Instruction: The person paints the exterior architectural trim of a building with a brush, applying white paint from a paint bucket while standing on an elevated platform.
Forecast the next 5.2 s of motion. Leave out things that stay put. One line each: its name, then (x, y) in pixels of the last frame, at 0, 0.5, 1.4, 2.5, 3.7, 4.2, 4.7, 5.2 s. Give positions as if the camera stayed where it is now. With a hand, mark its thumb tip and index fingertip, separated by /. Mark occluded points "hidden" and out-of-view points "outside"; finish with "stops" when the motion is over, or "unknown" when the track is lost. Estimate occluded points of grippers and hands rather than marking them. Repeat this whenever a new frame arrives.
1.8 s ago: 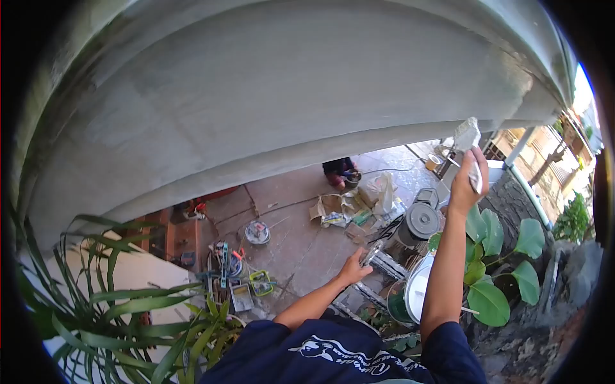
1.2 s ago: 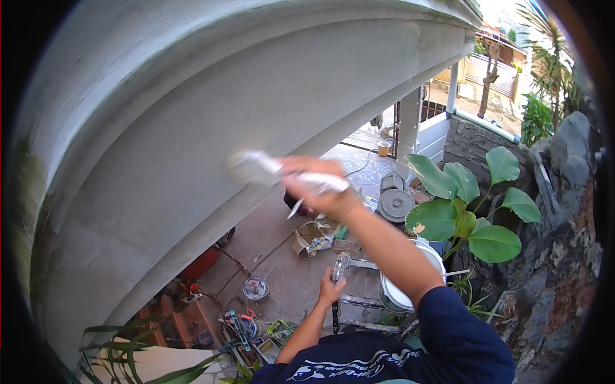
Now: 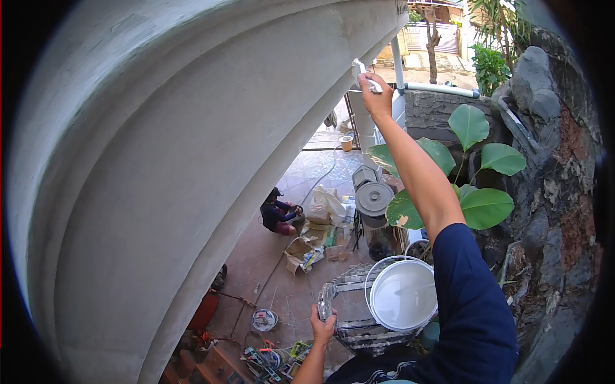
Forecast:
white paintbrush: (366, 77) (279, 184) (354, 53) (354, 21) (255, 82) (313, 60) (358, 30) (179, 203)
right hand: (359, 78)/(363, 77) (286, 205)/(285, 197) (347, 57)/(351, 53) (342, 20)/(347, 20) (247, 99)/(245, 91) (313, 72)/(315, 66) (348, 28)/(354, 30) (183, 239)/(183, 226)

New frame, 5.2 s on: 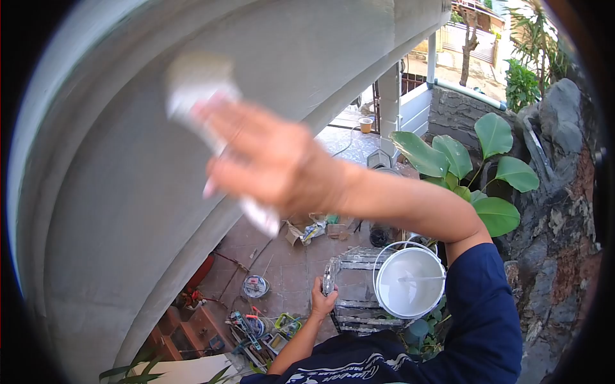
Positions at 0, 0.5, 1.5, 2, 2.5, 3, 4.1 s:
white paintbrush: (221, 139) (408, 21) (405, 11) (347, 27) (386, 13) (408, 31) (375, 14)
right hand: (216, 181)/(221, 165) (408, 8)/(407, 14) (415, 1)/(411, 4) (360, 24)/(356, 25) (395, 10)/(392, 12) (403, 30)/(408, 29) (372, 14)/(376, 13)

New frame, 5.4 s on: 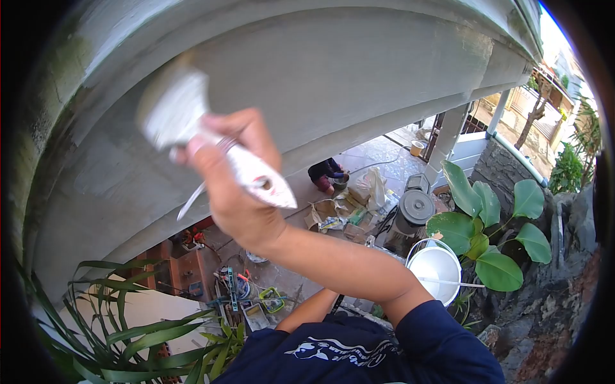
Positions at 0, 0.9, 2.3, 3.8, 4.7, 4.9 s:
white paintbrush: (209, 139) (229, 165) (495, 116) (356, 141) (319, 173) (268, 215)
right hand: (194, 147)/(206, 125) (223, 190)/(235, 184) (494, 115)/(496, 114) (351, 165)/(356, 151) (313, 197)/(314, 181) (278, 238)/(273, 227)

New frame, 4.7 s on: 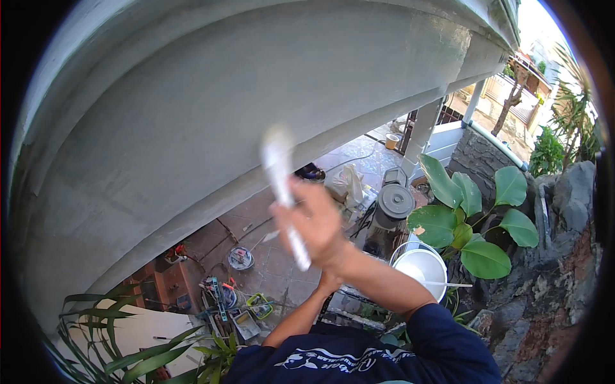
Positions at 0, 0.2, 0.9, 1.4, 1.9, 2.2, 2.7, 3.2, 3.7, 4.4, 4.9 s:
white paintbrush: (284, 195) (233, 248) (318, 204) (457, 274) (416, 284) (411, 281) (426, 278) (449, 256) (447, 128) (398, 140) (252, 222)
right hand: (280, 221)/(279, 205) (246, 270)/(239, 261) (315, 220)/(318, 212) (460, 282)/(462, 276) (414, 284)/(415, 282) (409, 280)/(408, 280) (432, 274)/(431, 274) (463, 262)/(459, 256) (454, 130)/(451, 128) (408, 143)/(401, 139) (256, 235)/(257, 220)

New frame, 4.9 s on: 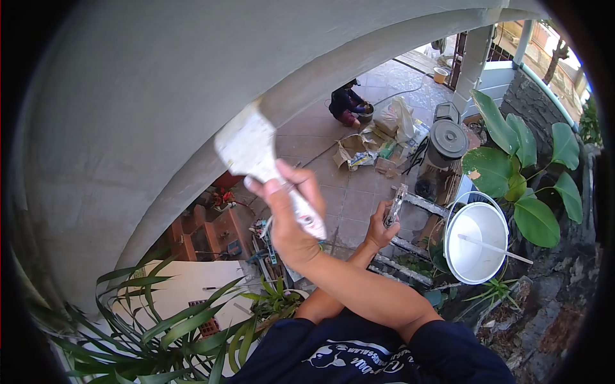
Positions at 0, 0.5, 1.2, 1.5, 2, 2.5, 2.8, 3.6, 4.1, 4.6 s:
white paintbrush: (265, 168) (264, 176) (520, 75) (526, 49) (483, 56) (520, 42) (527, 59) (525, 50) (492, 49) (515, 40)
right hand: (270, 186)/(273, 165) (265, 186)/(265, 171) (531, 78)/(525, 74) (531, 46)/(530, 45) (478, 62)/(480, 51) (525, 42)/(525, 43) (527, 40)/(524, 41) (529, 48)/(529, 48) (486, 52)/(490, 40) (518, 36)/(515, 35)

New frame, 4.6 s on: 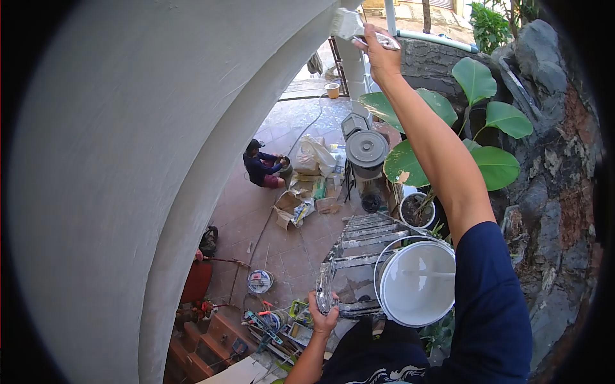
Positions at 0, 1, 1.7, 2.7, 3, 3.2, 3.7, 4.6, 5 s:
white paintbrush: (363, 32) (346, 55) (355, 69) (211, 326) (397, 303) (436, 301) (411, 284) (431, 288) (315, 309)
right hand: (364, 25)/(362, 25) (342, 55)/(342, 53) (353, 76)/(351, 69) (220, 338)/(211, 333) (398, 307)/(395, 295) (434, 299)/(432, 294) (399, 290)/(404, 286) (441, 282)/(440, 279) (320, 320)/(317, 316)

